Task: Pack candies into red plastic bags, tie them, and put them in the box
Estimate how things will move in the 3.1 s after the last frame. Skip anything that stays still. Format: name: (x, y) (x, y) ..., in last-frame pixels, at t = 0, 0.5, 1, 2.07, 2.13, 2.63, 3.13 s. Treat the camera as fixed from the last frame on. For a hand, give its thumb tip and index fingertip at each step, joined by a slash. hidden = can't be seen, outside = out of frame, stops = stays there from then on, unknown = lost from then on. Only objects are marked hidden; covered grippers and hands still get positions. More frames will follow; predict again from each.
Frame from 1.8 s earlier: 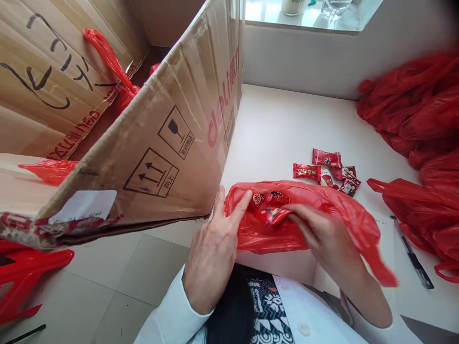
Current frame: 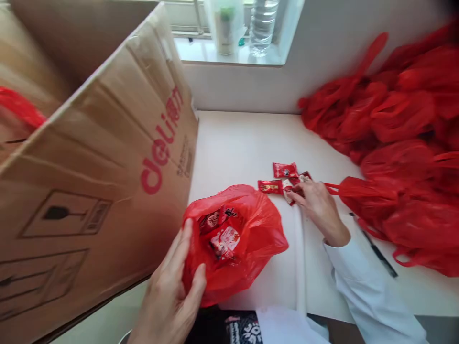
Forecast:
red plastic bag: (233, 242) (227, 243) (227, 242) (223, 246) (224, 245) (219, 251) (222, 249)
red candy with gold lettering: (270, 186) (270, 186) (270, 186) (265, 190) (264, 190) (272, 193) (273, 333)
left hand: (197, 261)/(191, 223) (193, 259)/(185, 225) (196, 260)/(184, 224) (197, 266)/(189, 224) (198, 265)/(189, 224) (191, 270)/(181, 229) (194, 271)/(185, 228)
right hand: (287, 191)/(291, 196) (289, 192)/(292, 192) (287, 184)/(283, 179) (267, 187)/(265, 183) (266, 190)/(265, 187) (271, 191)/(269, 186) (246, 338)/(259, 320)

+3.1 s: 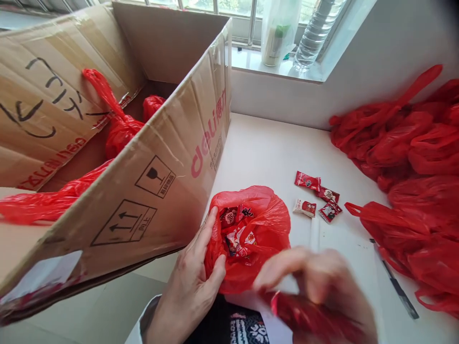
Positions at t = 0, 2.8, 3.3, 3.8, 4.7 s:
red plastic bag: (247, 237) hidden (324, 267) (274, 286) (239, 273)

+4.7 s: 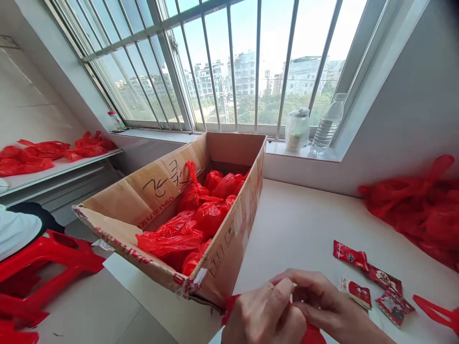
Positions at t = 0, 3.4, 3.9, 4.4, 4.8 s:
red plastic bag: hidden outside (301, 315) (300, 319) (307, 327)
right hand: (288, 305)/(270, 292) outside (331, 319)/(297, 284) (328, 319)/(335, 332) (343, 342)/(338, 317)

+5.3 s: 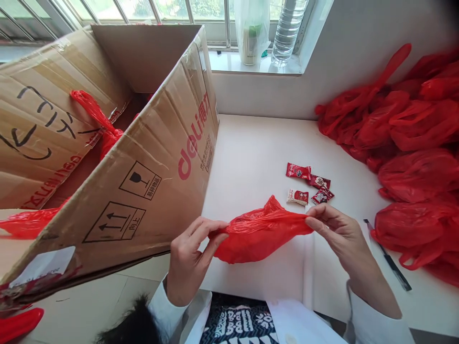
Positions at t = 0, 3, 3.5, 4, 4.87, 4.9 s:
red plastic bag: (260, 234) (247, 239) (259, 246) (257, 246) stops
right hand: (305, 220)/(304, 221) (282, 268)/(264, 249) (305, 201)/(301, 190) unknown

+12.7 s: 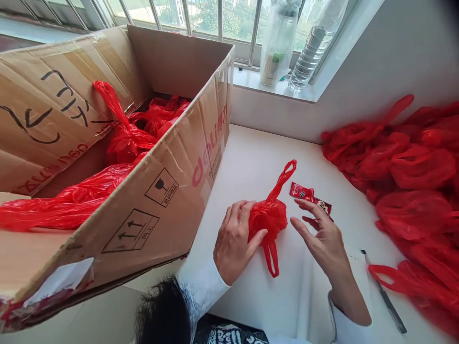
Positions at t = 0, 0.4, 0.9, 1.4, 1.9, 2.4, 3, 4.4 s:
red plastic bag: (267, 220) (266, 225) (268, 225) (263, 224) (253, 239) (262, 251) (246, 255) (261, 260)
dark red patterned candy: (324, 217) (324, 217) (324, 217) (324, 217) (324, 217) (324, 217) (324, 217) (340, 220)
left hand: (261, 228)/(257, 204) (249, 215)/(250, 219) (252, 223)/(265, 209) (242, 215)/(243, 213) (255, 269)/(265, 280) (226, 268)/(229, 279) (248, 287)/(248, 247) (245, 287)/(242, 279)
right hand: (293, 219)/(295, 203) (294, 212)/(292, 216) (282, 223)/(280, 199) (318, 211)/(316, 208) (282, 251)/(271, 263) (285, 267)/(284, 242) (271, 311)/(256, 251) (338, 220)/(347, 222)

